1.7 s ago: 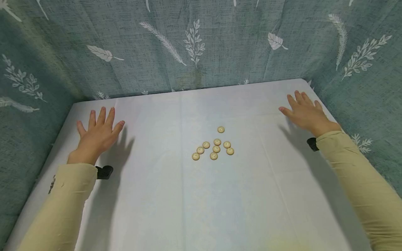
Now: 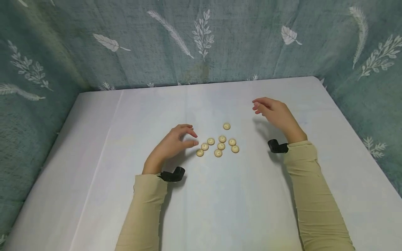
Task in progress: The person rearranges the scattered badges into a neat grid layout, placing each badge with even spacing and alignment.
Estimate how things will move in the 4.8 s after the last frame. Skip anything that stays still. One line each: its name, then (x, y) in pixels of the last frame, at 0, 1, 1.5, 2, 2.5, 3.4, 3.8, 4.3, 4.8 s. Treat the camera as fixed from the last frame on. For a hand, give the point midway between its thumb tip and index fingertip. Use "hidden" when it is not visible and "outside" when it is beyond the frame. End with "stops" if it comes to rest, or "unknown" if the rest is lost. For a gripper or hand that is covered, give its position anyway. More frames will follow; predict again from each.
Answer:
round gold badge: (200, 153) (201, 152) (200, 150) (200, 144) (200, 145) (202, 148) stops
left hand: (191, 141) (195, 152) (195, 150) (194, 145) (195, 145) unknown
right hand: (248, 104) (230, 124) (228, 125) (225, 125) (224, 125) (222, 129) stops

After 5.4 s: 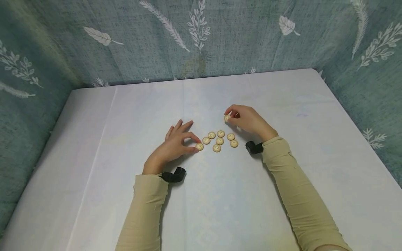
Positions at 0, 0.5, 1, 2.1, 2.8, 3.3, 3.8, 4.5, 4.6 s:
round gold badge: (227, 119) (222, 114) (214, 112) (200, 131) stops
right hand: (222, 118) (215, 113) (208, 112) (194, 130) (193, 131) (193, 131) (195, 130) (209, 120) (210, 121)

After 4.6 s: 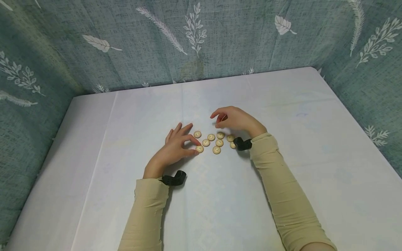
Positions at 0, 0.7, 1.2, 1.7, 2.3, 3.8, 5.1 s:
round gold badge: (211, 137) (211, 137) (211, 137) (213, 134) (215, 127) (221, 120) (218, 120)
right hand: (209, 123) (205, 135) (206, 139) (207, 135) (210, 127) (215, 120) (211, 121)

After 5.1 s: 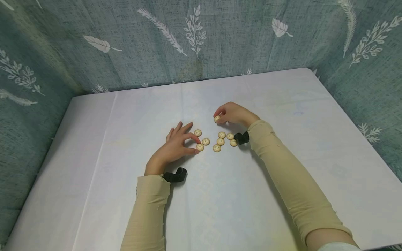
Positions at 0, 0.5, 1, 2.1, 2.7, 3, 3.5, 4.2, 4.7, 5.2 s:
round gold badge: (217, 119) (217, 118) (218, 119) (216, 118) (203, 119) (198, 119) stops
right hand: (211, 120) (210, 120) (211, 120) (209, 119) (196, 119) (192, 120) (190, 121) (191, 121) (192, 118) (204, 114)

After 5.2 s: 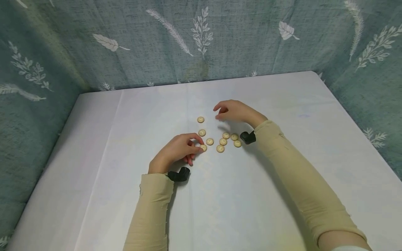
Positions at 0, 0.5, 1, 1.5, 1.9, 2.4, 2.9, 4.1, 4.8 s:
round gold badge: (210, 142) (210, 142) (210, 142) (210, 142) (210, 142) (210, 141) (211, 142) (215, 140) (229, 130)
right hand: (209, 115) (219, 118) (221, 119) (217, 125) (209, 133) (205, 140) (206, 143) (208, 140) (223, 130)

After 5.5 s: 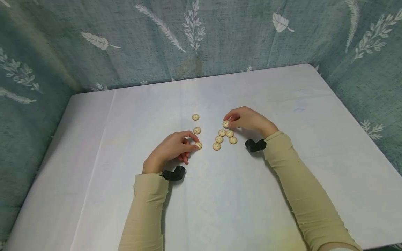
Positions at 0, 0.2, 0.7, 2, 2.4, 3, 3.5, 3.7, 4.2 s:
round gold badge: (226, 124) (226, 122) (217, 116) (211, 115) stops
right hand: (221, 123) (220, 121) (212, 115) (207, 115) (208, 112) (215, 114) (217, 118) (216, 123) (215, 131)

